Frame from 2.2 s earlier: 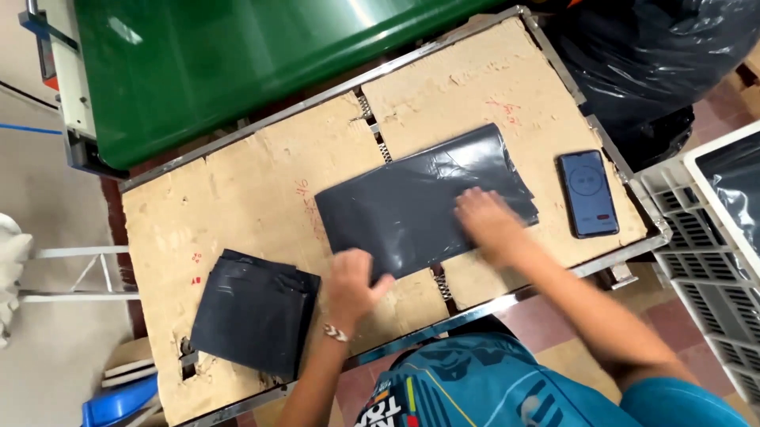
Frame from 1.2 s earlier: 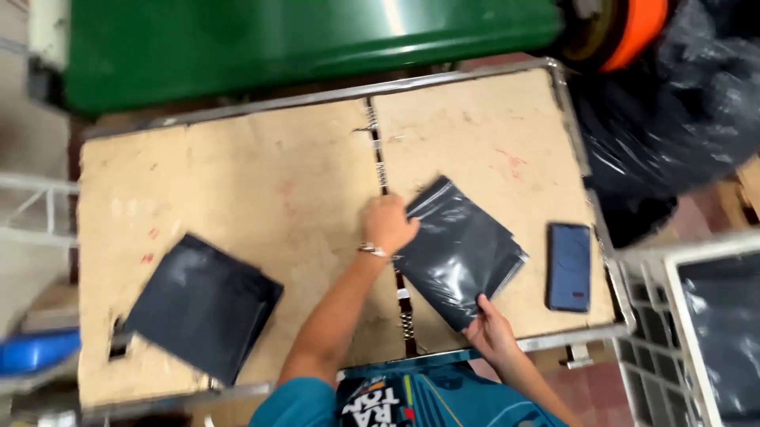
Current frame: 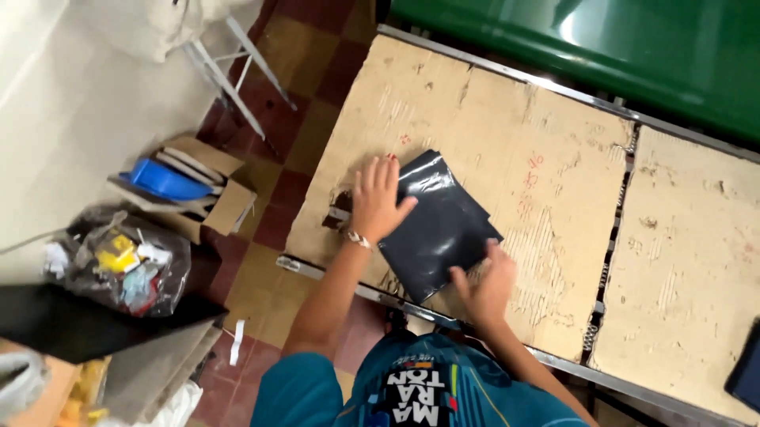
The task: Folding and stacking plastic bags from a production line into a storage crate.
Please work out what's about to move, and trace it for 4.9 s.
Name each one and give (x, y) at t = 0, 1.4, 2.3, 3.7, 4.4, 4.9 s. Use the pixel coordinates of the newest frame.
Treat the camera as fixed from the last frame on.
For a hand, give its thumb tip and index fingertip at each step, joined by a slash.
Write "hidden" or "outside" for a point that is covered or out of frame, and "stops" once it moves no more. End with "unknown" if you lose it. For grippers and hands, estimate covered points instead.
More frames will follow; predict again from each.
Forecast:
black plastic bag: (436, 225) outside outside outside hidden hidden
left hand: (413, 202)/(396, 164) outside outside outside (494, 132)/(491, 139) (503, 44)/(498, 59)
right hand: (450, 270)/(484, 242) outside outside (733, 425)/(724, 403) (665, 215)/(655, 212) (704, 121)/(685, 119)

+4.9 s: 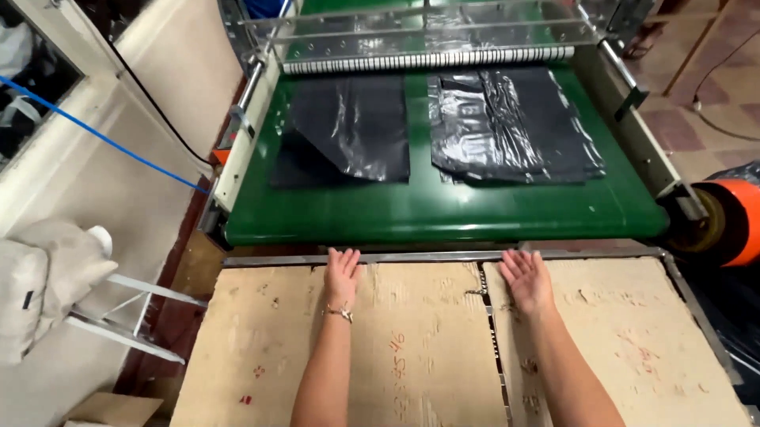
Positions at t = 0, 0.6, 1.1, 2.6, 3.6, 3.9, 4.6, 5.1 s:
black plastic bag: (347, 125) (316, 258) (294, 402) (333, 403) outside outside outside outside
black plastic bag: (511, 122) (542, 262) (550, 324) stops
left hand: (330, 248)/(342, 252) (295, 349)/(310, 361) outside (246, 421)/(239, 416) (226, 388)/(247, 390) (274, 423)/(257, 408) outside outside
right hand: (538, 251)/(523, 252) (539, 402)/(509, 410) outside (395, 306)/(421, 295) outside outside outside outside

